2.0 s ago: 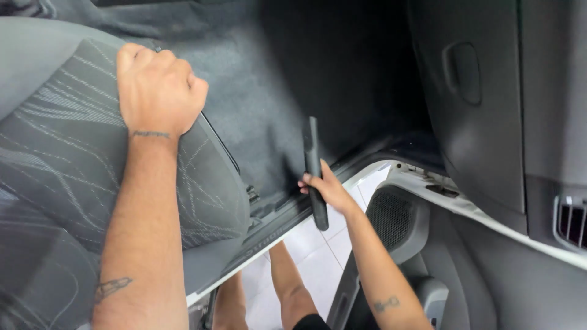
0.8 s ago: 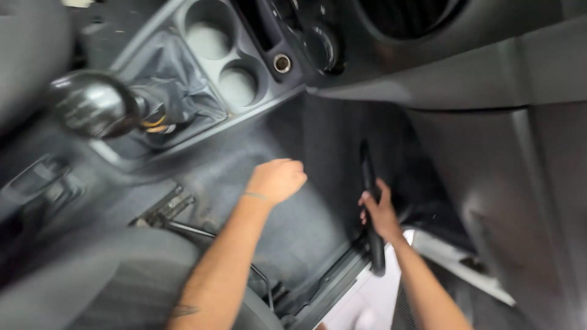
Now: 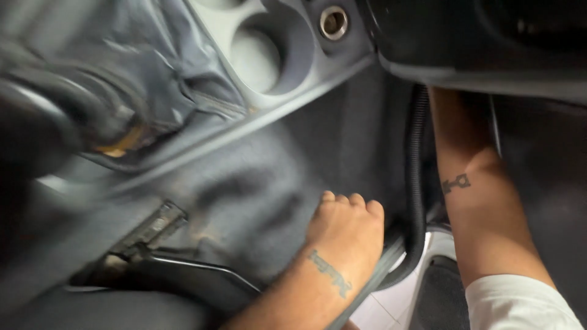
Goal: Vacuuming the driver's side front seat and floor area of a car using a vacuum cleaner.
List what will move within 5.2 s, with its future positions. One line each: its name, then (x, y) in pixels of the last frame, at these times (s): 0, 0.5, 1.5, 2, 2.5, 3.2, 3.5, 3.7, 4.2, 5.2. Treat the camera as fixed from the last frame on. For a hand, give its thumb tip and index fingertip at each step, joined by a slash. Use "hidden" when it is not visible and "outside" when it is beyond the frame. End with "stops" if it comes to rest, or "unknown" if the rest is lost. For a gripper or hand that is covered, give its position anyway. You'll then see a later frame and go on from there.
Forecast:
black vacuum hose with crevice nozzle: (419, 124) (383, 97) (340, 122) (345, 105) (350, 100) (327, 129) (401, 166) (432, 154) (307, 140) (291, 158)
left hand: (366, 229)/(366, 222) (345, 243)/(355, 224) (371, 248)/(371, 236) (371, 251)/(372, 240) (367, 247)/(372, 237) (365, 247)/(371, 240) (361, 248)/(370, 244) (361, 255)/(372, 246) (370, 253)/(370, 243) (376, 252)/(379, 243)
right hand: (414, 51)/(428, 36) (383, 67)/(389, 44) (348, 107)/(340, 110) (357, 75)/(364, 67) (351, 79)/(351, 81) (330, 108)/(342, 82) (408, 137)/(409, 141) (428, 136)/(460, 128) (315, 137)/(328, 111) (301, 144)/(311, 122)

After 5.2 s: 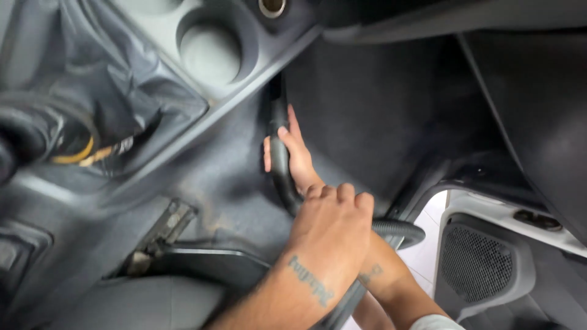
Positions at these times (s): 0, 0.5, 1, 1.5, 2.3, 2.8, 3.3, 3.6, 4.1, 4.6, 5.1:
black vacuum hose with crevice nozzle: (279, 142) (417, 138) (439, 150) (435, 162) (418, 172) (425, 159) (430, 163) (420, 172) (428, 143) (430, 137) (430, 123)
left hand: (359, 218)/(362, 210) (332, 217)/(347, 209) (328, 218)/(343, 211) (326, 226)/(346, 212) (328, 215)/(343, 213) (336, 214)/(332, 207) (337, 212)/(337, 208) (344, 210)/(346, 204) (329, 213)/(334, 220) (329, 216)/(332, 219) (332, 215)/(337, 217)
right hand: (284, 128)/(294, 104) (415, 113)/(430, 95) (447, 122)/(462, 104) (431, 139)/(434, 126) (423, 151)/(430, 140) (424, 140)/(428, 128) (427, 140)/(432, 128) (417, 148)/(424, 136) (425, 102)/(434, 96) (432, 110)/(438, 113) (427, 90)/(424, 105)

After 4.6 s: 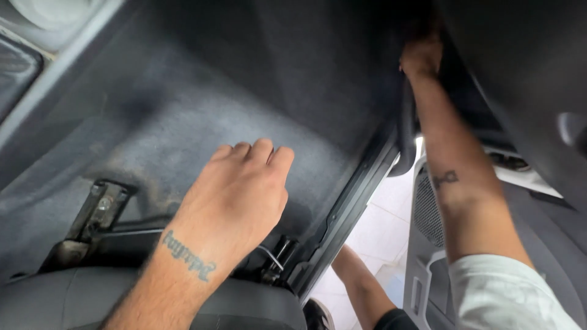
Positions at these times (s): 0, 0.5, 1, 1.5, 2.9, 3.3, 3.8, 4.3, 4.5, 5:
black vacuum hose with crevice nozzle: (406, 82) (406, 66) (415, 47) (362, 54) (273, 89) (283, 60) (233, 85) (216, 102) (218, 79) (200, 109)
left hand: (268, 184)/(272, 187) (271, 183)/(279, 184) (276, 191)/(292, 175) (279, 196)/(290, 186) (304, 208)/(306, 197) (298, 204)/(301, 194) (309, 208)/(312, 196) (309, 209)/(308, 194) (313, 205)/(311, 192) (312, 202)/(311, 192)
right hand: (407, 50)/(414, 54) (400, 26)/(398, 45) (402, 5)/(393, 36) (338, 62)/(346, 49) (276, 84)/(278, 63) (271, 63)/(281, 47) (227, 51)/(239, 38) (210, 75)/(223, 54) (218, 52)/(232, 27) (197, 104)/(212, 81)

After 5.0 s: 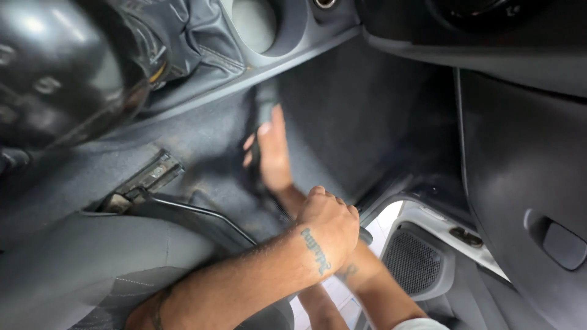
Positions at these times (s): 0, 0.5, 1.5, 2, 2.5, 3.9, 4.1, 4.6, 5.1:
black vacuum hose with crevice nozzle: (261, 128) (250, 139) (412, 188) (424, 190) (394, 186) (365, 209) (360, 222) (358, 216) (346, 206)
left hand: (344, 228)/(340, 221) (343, 227)/(342, 217) (322, 197)/(322, 199) (332, 202)/(336, 205) (328, 203)/(332, 206) (377, 188)/(371, 180) (371, 198)/(364, 193) (370, 191)/(360, 183) (362, 185)/(356, 172)
right hand: (265, 126)/(276, 110) (249, 137)/(260, 121) (409, 176)/(414, 161) (429, 192)/(427, 179) (391, 184)/(397, 172) (345, 235)/(355, 222) (353, 238)/(361, 224) (354, 239)/(364, 227) (356, 240)/(365, 229)

